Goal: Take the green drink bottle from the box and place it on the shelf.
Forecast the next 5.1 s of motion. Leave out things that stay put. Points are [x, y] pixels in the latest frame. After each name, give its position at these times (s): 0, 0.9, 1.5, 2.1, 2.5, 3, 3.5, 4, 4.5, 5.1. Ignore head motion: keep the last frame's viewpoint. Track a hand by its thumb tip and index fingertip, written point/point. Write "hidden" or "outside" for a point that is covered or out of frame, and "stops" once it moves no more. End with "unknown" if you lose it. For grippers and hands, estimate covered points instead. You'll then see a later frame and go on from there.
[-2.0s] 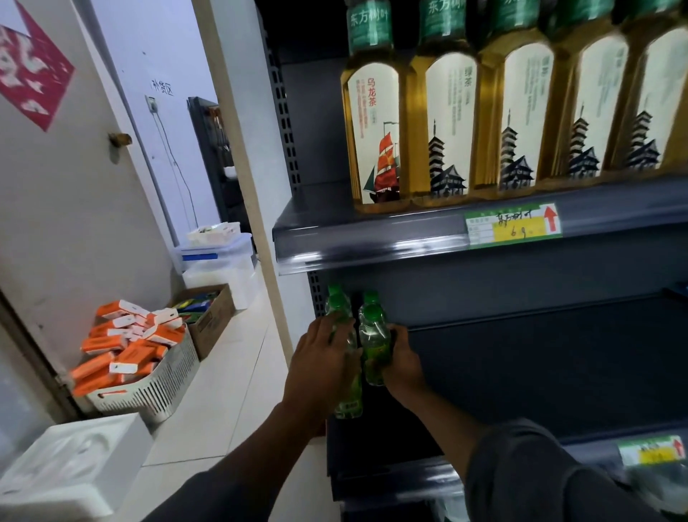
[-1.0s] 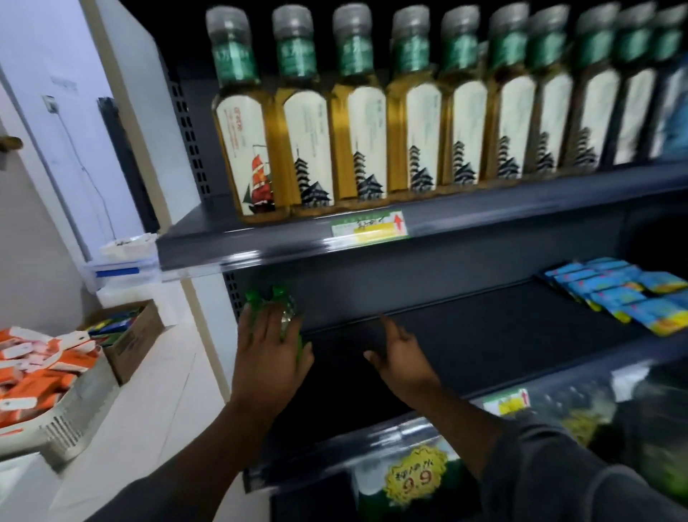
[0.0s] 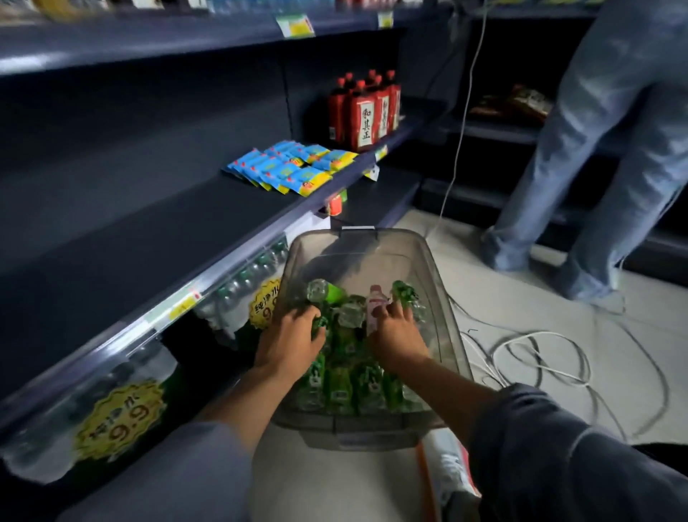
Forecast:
green drink bottle: hidden [315, 406] [321, 363] [299, 290] [109, 295] outside outside outside outside outside
green drink bottle: hidden [341, 398] [345, 363] [352, 290] [211, 271] outside outside outside outside outside
left hand: [325, 324]/[320, 313] [325, 352]/[320, 348] [320, 343]/[325, 318] [319, 283]/[310, 256] [121, 252]/[101, 237] outside outside outside outside outside
right hand: [369, 334]/[380, 299] [317, 388]/[327, 347] [326, 374]/[337, 330] [334, 314]/[348, 265] [199, 305]/[190, 228] outside outside outside outside outside

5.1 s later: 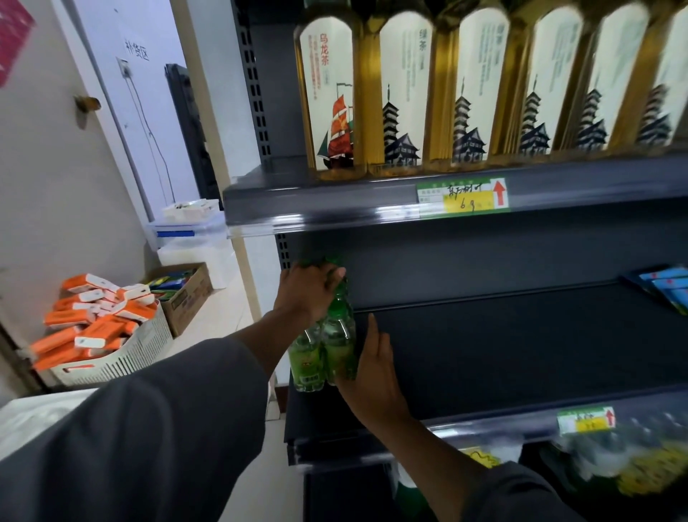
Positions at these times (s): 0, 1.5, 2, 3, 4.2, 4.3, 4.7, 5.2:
green drink bottle: outside outside outside outside outside outside [574, 406] [418, 306]
green drink bottle: outside outside outside outside outside outside outside [469, 338]
left hand: [339, 267]/[338, 274] outside outside outside outside outside [516, 374]/[500, 304] [411, 309]/[409, 258]
right hand: [328, 361]/[372, 311] outside outside outside outside outside [595, 449]/[687, 361] [426, 368]/[454, 315]

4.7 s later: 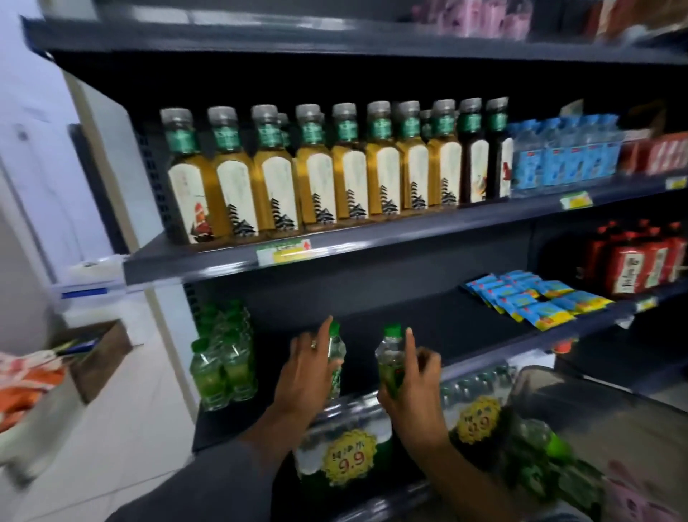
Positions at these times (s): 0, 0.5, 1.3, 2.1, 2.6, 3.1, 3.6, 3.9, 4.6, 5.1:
green drink bottle: [333, 361] [278, 330] [253, 323] [259, 305] [257, 302] [257, 300] hidden hidden hidden hidden
green drink bottle: [392, 364] [301, 342] [269, 336] [261, 319] [259, 322] [261, 321] [260, 327] stops
left hand: [338, 357]/[324, 314] [286, 328]/[281, 291] [259, 323]/[262, 304] [252, 304]/[265, 293] [251, 306]/[264, 288] [245, 300]/[258, 285] [285, 297]/[290, 282] [359, 326]/[347, 305] [539, 432]/[522, 401] [583, 504]/[578, 480]
right hand: [382, 393]/[410, 330] [294, 368]/[310, 327] [266, 358]/[283, 324] [262, 338]/[272, 311] [265, 352]/[275, 312] [268, 351]/[279, 311] [320, 355]/[332, 317] [391, 358]/[409, 320] [568, 469]/[597, 433] outside/[630, 505]

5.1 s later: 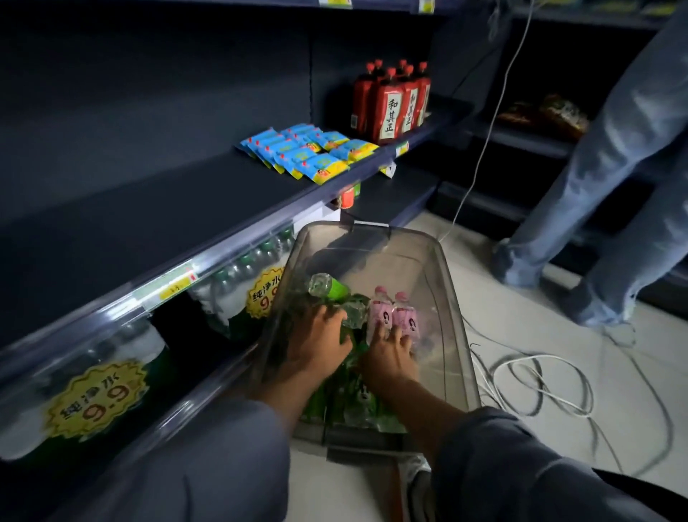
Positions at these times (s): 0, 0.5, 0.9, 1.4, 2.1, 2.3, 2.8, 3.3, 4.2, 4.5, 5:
green drink bottle: hidden [351, 405] [352, 401] [352, 337] [134, 287] outside outside outside outside outside hidden
green drink bottle: hidden [386, 405] [387, 402] [390, 349] [193, 293] [34, 302] outside outside outside outside outside
left hand: [350, 337]/[347, 318] [366, 368]/[362, 355] [368, 374]/[353, 343] [368, 349]/[337, 302] [172, 299]/[97, 241] [2, 322]/outside outside outside outside outside outside
right hand: [366, 356]/[384, 320] [361, 387]/[385, 375] [362, 380]/[385, 372] [368, 357]/[399, 328] [182, 292]/[236, 243] [28, 305]/[96, 238] outside outside outside outside outside

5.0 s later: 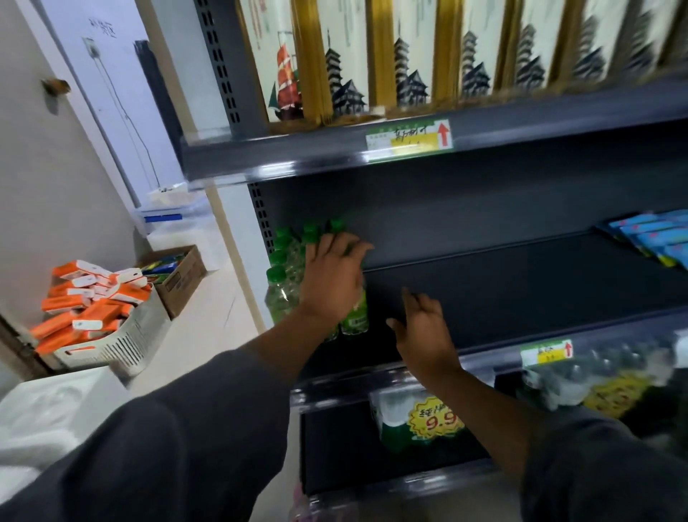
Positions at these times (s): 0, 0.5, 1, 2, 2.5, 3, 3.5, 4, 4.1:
green drink bottle: hidden hidden outside outside outside outside outside [594, 346] [519, 320]
left hand: [351, 277]/[367, 249] [570, 352]/[554, 297] outside outside unknown
right hand: [394, 318]/[407, 290] [582, 362]/[597, 336] outside outside outside outside outside [679, 386]/outside [614, 366]/[619, 332]

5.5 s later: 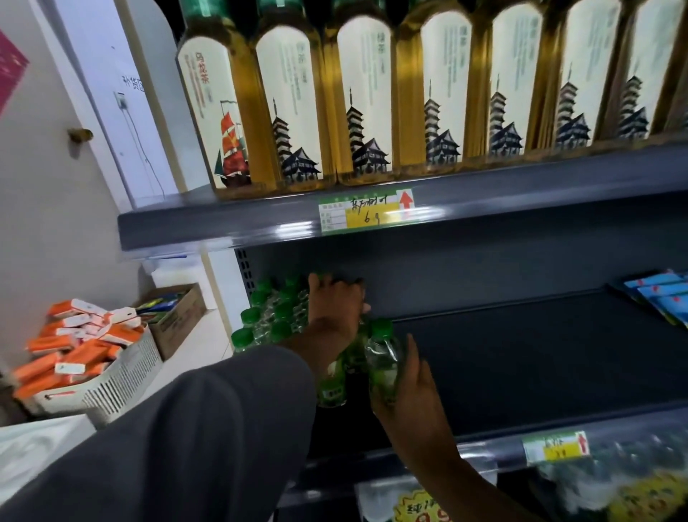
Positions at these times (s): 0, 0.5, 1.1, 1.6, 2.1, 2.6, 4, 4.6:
green drink bottle: [350, 328] [347, 288] hidden hidden hidden hidden hidden hidden
green drink bottle: [384, 364] [361, 334] [352, 317] [353, 319] [360, 307] [360, 307] hidden hidden
left hand: [363, 304]/[354, 295] [363, 290]/[354, 278] [358, 268]/[353, 270] [360, 267]/[350, 270] [409, 308]/[401, 295] [635, 425]/[606, 395] outside outside
right hand: [371, 386]/[408, 333] [380, 365]/[373, 356] [375, 350]/[369, 331] [377, 349]/[371, 336] [436, 363]/[453, 325] [674, 463]/outside outside outside

